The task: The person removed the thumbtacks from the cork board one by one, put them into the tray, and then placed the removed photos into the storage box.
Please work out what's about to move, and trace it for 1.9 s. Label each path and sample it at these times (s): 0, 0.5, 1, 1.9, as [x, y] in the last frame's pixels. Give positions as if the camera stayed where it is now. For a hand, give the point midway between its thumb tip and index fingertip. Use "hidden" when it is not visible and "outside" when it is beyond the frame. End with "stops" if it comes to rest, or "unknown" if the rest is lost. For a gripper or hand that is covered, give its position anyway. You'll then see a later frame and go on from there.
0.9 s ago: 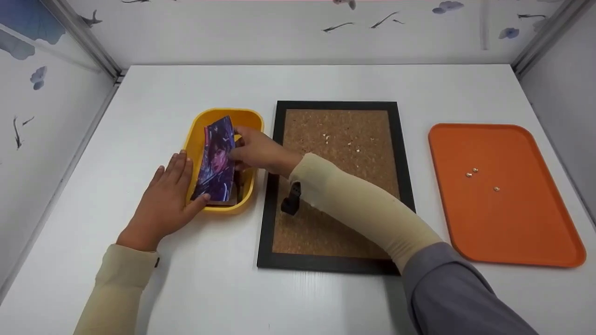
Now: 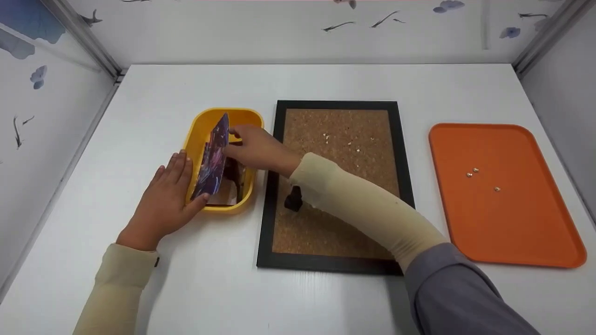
purple character photo: [213, 160] [213, 159] [217, 164] [224, 168]
right hand: [227, 144] [229, 151] [237, 156] [250, 155]

